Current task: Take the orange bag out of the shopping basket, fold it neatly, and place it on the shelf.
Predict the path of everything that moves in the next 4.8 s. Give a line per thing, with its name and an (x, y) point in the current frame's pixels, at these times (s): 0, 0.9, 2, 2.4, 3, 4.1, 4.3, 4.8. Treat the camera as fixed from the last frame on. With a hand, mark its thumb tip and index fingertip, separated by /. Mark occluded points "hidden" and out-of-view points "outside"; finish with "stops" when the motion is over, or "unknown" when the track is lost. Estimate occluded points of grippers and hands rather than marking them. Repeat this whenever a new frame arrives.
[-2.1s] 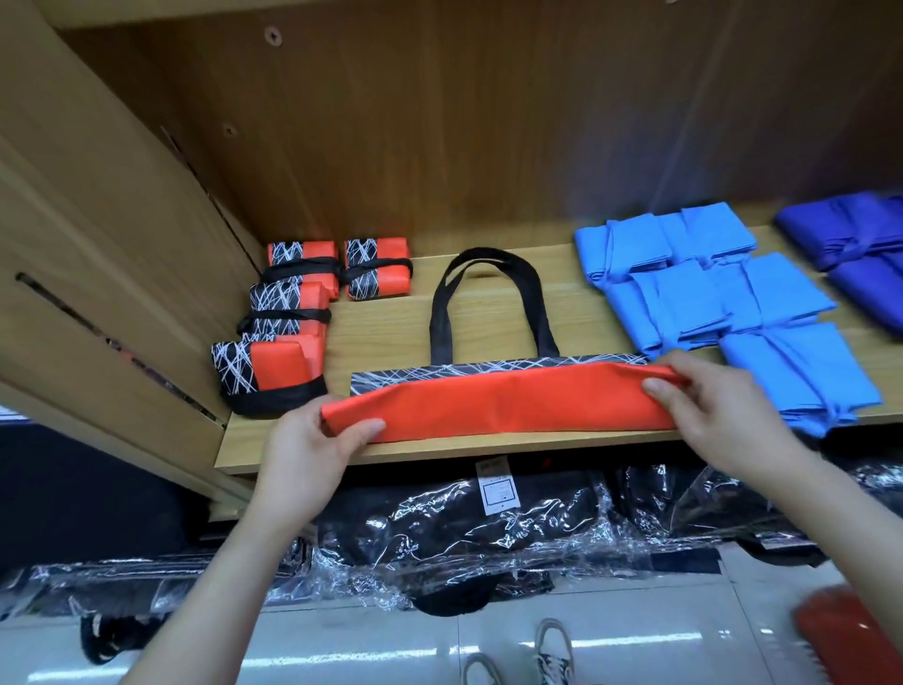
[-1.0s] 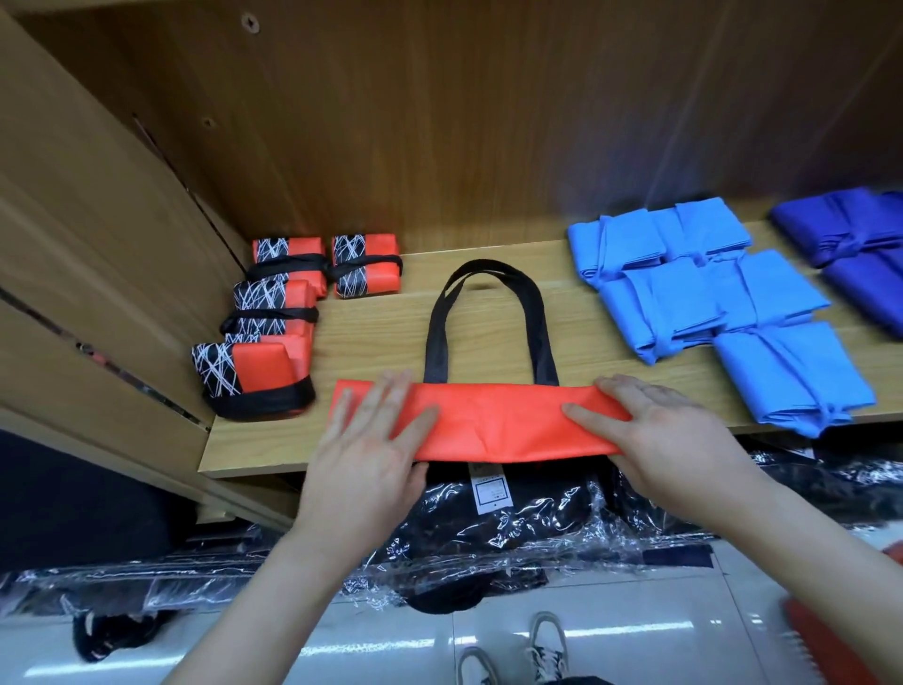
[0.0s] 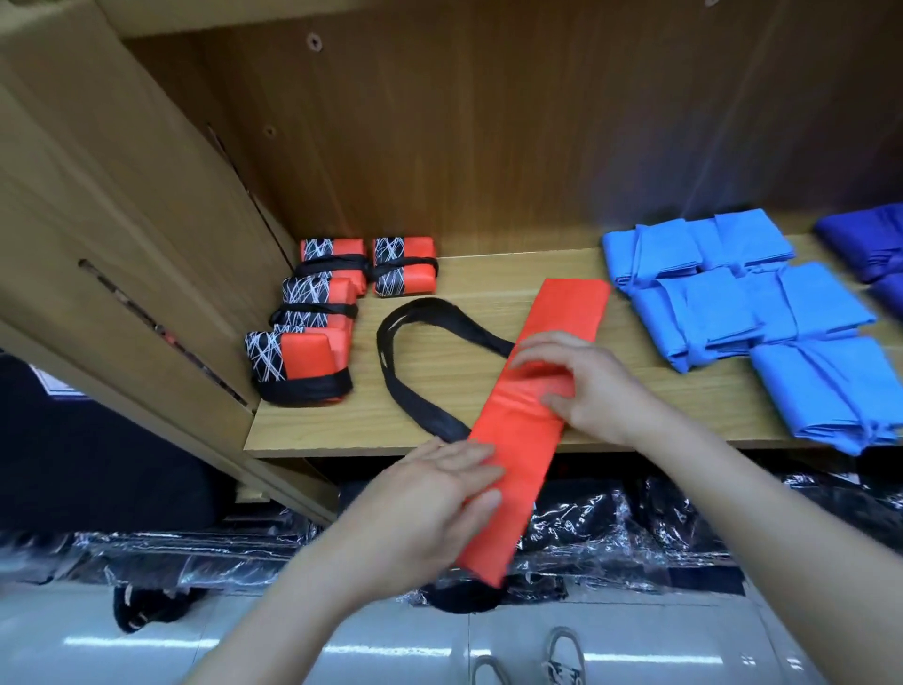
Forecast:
orange tote bag with black handles: (525, 417) (545, 362) (544, 387) (546, 388) (547, 406) (645, 351) (637, 343) (639, 370)
left hand: (501, 488)/(504, 433) (520, 378)/(496, 370) (533, 393)/(527, 354) (554, 395)/(536, 320) (567, 386)/(565, 357) (463, 369)/(458, 378) (435, 355)/(431, 340) (400, 377)/(421, 354)
right hand: (554, 400)/(514, 367) (548, 386)/(564, 367) (539, 364)/(531, 348) (558, 321)/(545, 349) (574, 342)/(568, 383) (617, 366)/(630, 350) (612, 368)/(633, 343) (617, 386)/(636, 364)

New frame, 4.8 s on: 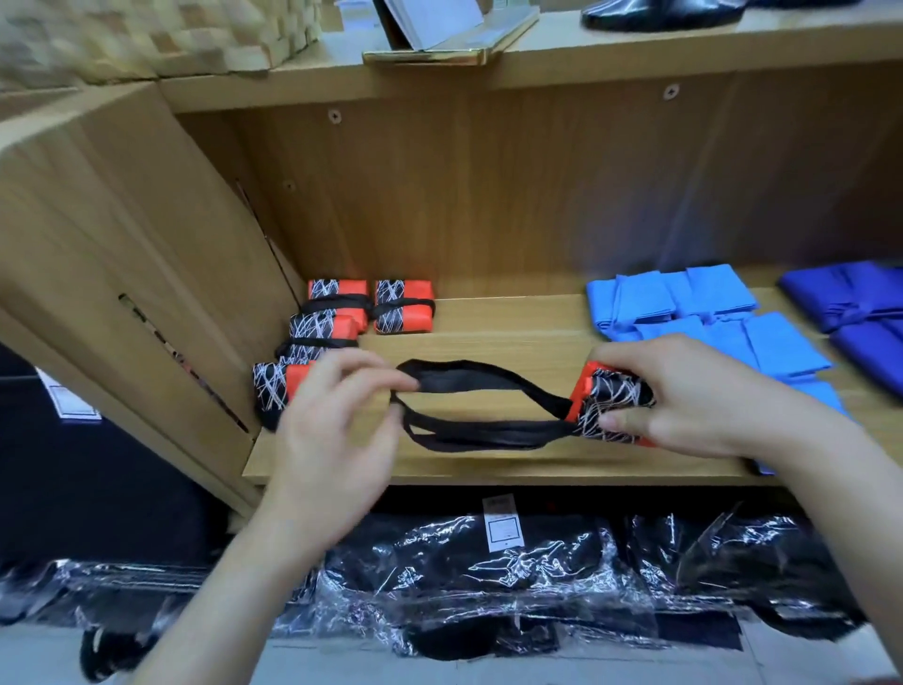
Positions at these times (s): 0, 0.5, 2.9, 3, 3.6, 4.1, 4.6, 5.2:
orange tote bag with black handles: (610, 404) (636, 403) (585, 514) (582, 517) (581, 498) (607, 506) (629, 487) (562, 439)
left hand: (397, 405)/(416, 385) (504, 529)/(478, 534) (466, 464)/(493, 421) (512, 427)/(525, 390) (482, 444)/(470, 446) (450, 415)/(446, 364) (563, 449)/(533, 474) (529, 430)/(522, 397)
right hand: (593, 419)/(610, 399) (618, 421)/(619, 404) (590, 523)/(526, 423) (586, 523)/(516, 426) (569, 504)/(538, 437) (613, 515)/(559, 447) (632, 478)/(578, 419) (556, 435)/(560, 383)

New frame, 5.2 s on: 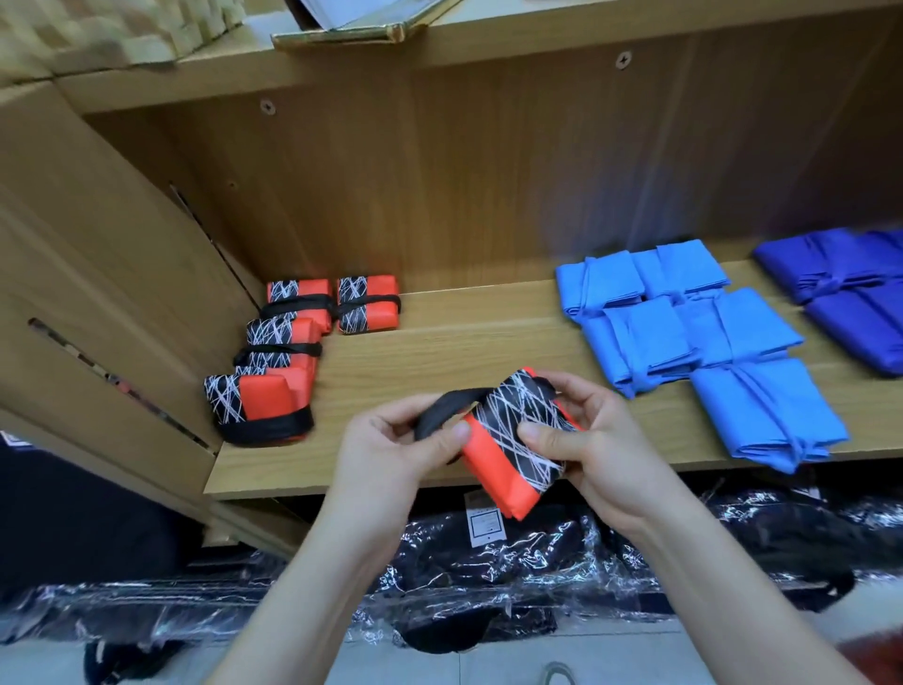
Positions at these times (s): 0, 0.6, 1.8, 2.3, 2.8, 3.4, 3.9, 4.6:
orange tote bag with black handles: (516, 441) (517, 402) (527, 354) (507, 392) (488, 411) (404, 388) (376, 345) (367, 352)
left hand: (480, 435)/(472, 401) (515, 455)/(487, 416) (519, 401)/(496, 379) (494, 397)/(471, 341) (480, 409)/(469, 382) (404, 411)/(358, 386) (378, 422)/(374, 376) (377, 409)/(358, 362)
right hand: (510, 437)/(517, 380) (518, 395)/(528, 368) (526, 360)/(524, 375) (518, 400)/(529, 394) (501, 406)/(508, 369) (419, 393)/(419, 358) (382, 338)/(393, 317) (384, 352)/(402, 362)

